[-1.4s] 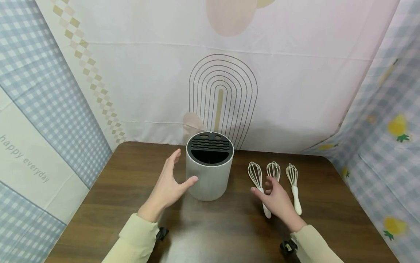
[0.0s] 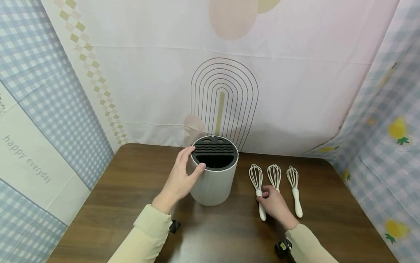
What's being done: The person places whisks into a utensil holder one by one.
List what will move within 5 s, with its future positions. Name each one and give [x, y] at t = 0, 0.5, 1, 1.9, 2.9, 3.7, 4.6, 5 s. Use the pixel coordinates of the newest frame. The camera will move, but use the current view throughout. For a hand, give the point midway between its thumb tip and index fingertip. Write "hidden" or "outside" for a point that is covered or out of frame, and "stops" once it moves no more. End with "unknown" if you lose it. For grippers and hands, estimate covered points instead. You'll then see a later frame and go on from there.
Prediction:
white whisk: [259, 191] [259, 176] [265, 148] [246, 141] [223, 151] [216, 160] stops
right hand: [262, 192] [261, 177] [265, 152] [245, 142] [226, 149] [219, 154] [244, 159] [268, 170]

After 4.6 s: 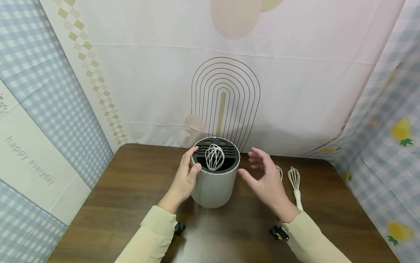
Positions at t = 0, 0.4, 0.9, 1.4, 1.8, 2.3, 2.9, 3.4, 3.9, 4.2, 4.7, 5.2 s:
white whisk: [280, 175] [280, 175] [280, 175] [280, 175] [278, 191] [277, 191] [277, 183] [274, 167] [272, 158] [271, 151] [262, 140] [244, 143]
right hand: [246, 160] [270, 171] [279, 181] [280, 186] [279, 191] [279, 192] [276, 186] [271, 172] [267, 164] [264, 159] [256, 146] [239, 148]

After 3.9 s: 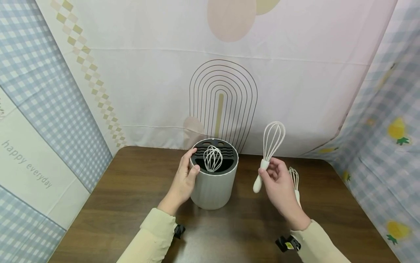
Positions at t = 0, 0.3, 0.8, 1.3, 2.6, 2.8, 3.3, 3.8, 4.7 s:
white whisk: [267, 158] [266, 151] [257, 141] [240, 144] [220, 156] [219, 160] stops
right hand: [264, 164] [262, 159] [253, 147] [236, 149] [223, 153] [222, 153] [223, 155] [242, 158] [285, 174]

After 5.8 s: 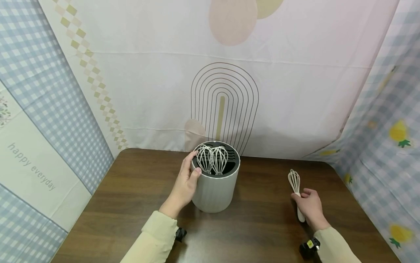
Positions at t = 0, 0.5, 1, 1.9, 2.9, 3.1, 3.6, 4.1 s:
white whisk: [297, 194] [296, 195] [295, 187] [281, 156] [264, 146] [259, 148] [248, 156] [239, 157]
right hand: [300, 192] [299, 194] [296, 187] [277, 157] [259, 149] [254, 150] [243, 152] [238, 155]

